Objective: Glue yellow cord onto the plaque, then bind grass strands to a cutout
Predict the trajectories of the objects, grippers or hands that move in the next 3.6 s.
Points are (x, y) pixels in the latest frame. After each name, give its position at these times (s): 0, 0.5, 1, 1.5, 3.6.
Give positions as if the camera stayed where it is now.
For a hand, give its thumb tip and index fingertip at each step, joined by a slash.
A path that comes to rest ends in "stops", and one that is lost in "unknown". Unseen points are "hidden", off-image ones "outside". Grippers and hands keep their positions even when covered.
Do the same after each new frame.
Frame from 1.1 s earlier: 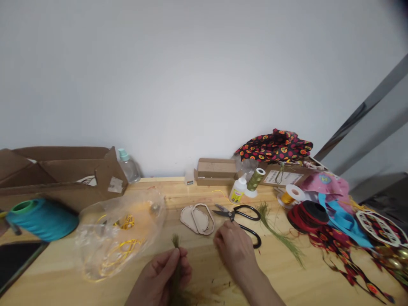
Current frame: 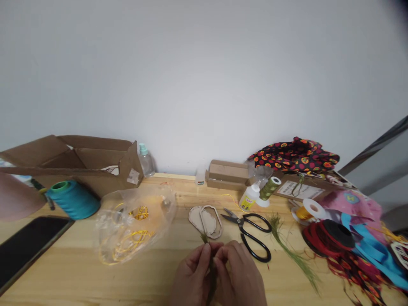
small bundle of green grass strands: (211, 270) (215, 266) (223, 283) (243, 268) (227, 268)
left hand: (216, 246)/(220, 246) (224, 255)/(229, 267) (238, 271)/outside (235, 289)/(238, 300) (241, 262)/(236, 268)
right hand: (218, 254)/(218, 267) (219, 260)/(214, 247) (230, 268)/(221, 278) (264, 223)/(256, 222) (269, 283)/(256, 260)

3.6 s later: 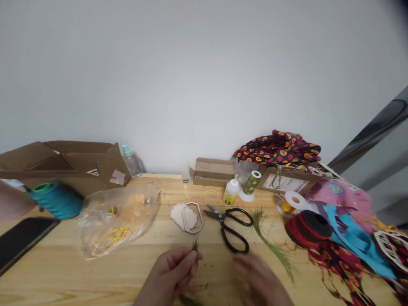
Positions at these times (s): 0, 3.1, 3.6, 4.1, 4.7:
small bundle of green grass strands: (191, 259) hidden (194, 266) (180, 266) hidden
black scissors: (230, 222) hidden (266, 275) stops
left hand: (203, 253)/(203, 260) (260, 279)/(267, 293) (191, 222)/(222, 239) (170, 224)/(185, 228) (208, 281)/(223, 261)

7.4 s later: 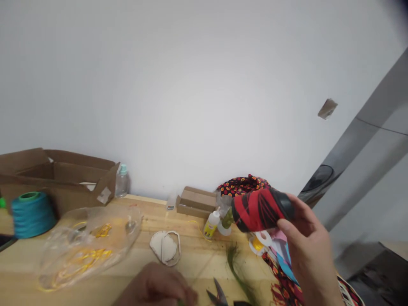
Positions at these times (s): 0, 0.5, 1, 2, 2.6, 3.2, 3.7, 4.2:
small bundle of green grass strands: (172, 298) outside outside outside (166, 303) (165, 304) (169, 280) (172, 267)
black spool of red thread: (261, 210) (220, 254) stops
left hand: (181, 296)/(187, 305) outside outside outside (165, 301)/(166, 305) (165, 288)/(163, 298) (168, 275)/(168, 288) (174, 245)/(178, 246)
right hand: (276, 218)/(283, 197) (229, 255)/(228, 235) (176, 266)/(174, 297) unknown

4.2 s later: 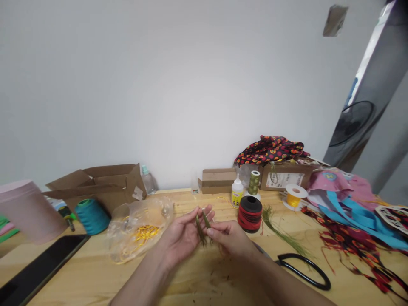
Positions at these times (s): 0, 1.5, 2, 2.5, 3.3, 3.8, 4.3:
small bundle of green grass strands: (203, 228) (199, 244) (199, 246) (199, 249) (197, 255) (198, 240) (202, 236)
left hand: (201, 212)/(203, 211) (210, 221)/(211, 233) (212, 223)/(213, 238) (211, 222)/(211, 241) (213, 231)/(214, 245) (207, 218)/(212, 227) (209, 220)/(213, 229)
right hand: (207, 231)/(204, 241) (211, 225)/(207, 227) (214, 227)/(213, 237) (214, 229)/(210, 236) (218, 234)/(216, 238) (218, 215)/(215, 229) (214, 225)/(211, 224)

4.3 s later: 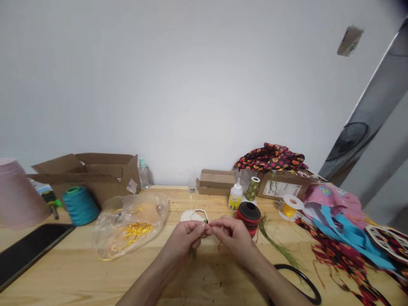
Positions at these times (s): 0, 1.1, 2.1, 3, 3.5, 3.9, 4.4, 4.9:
small bundle of green grass strands: (199, 239) (205, 231) (205, 231) (205, 232) (205, 232) (209, 228) (206, 228) (191, 222)
left hand: (208, 223)/(211, 233) (209, 223)/(211, 236) (209, 222)/(211, 236) (209, 222)/(211, 236) (210, 222)/(212, 236) (213, 226)/(212, 239) (210, 224)/(211, 235) (196, 213)/(200, 220)
right hand: (212, 228)/(209, 227) (218, 227)/(213, 233) (220, 226)/(214, 234) (219, 227)/(215, 232) (218, 227)/(215, 234) (216, 226)/(214, 234) (219, 220)/(216, 232) (222, 218)/(216, 215)

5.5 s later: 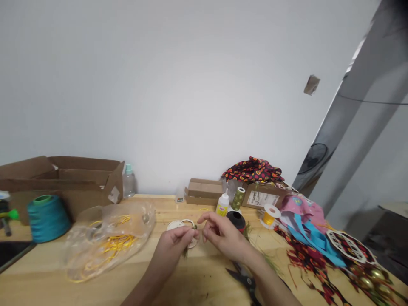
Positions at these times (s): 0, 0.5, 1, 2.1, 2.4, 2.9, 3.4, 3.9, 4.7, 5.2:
small bundle of green grass strands: (189, 241) (171, 227) (160, 226) (183, 239) (177, 235) (183, 241) (191, 230) (188, 230) (182, 239) (187, 233)
black scissors: (252, 285) (255, 283) (261, 265) stops
left hand: (196, 231)/(199, 236) (173, 213)/(175, 213) (157, 213)/(156, 212) (190, 227)/(195, 235) (183, 220)/(187, 224) (191, 226)/(195, 230) (193, 229)/(200, 234) (191, 229)/(195, 237) (189, 226)/(192, 230) (190, 226)/(194, 227)
right hand: (206, 230)/(199, 224) (245, 290)/(238, 274) (200, 237)/(193, 222) (218, 190)/(214, 195) (227, 171)/(221, 173) (200, 228)/(195, 215) (198, 233)/(190, 220) (196, 237)/(190, 225) (240, 161)/(237, 161) (195, 229)/(193, 238)

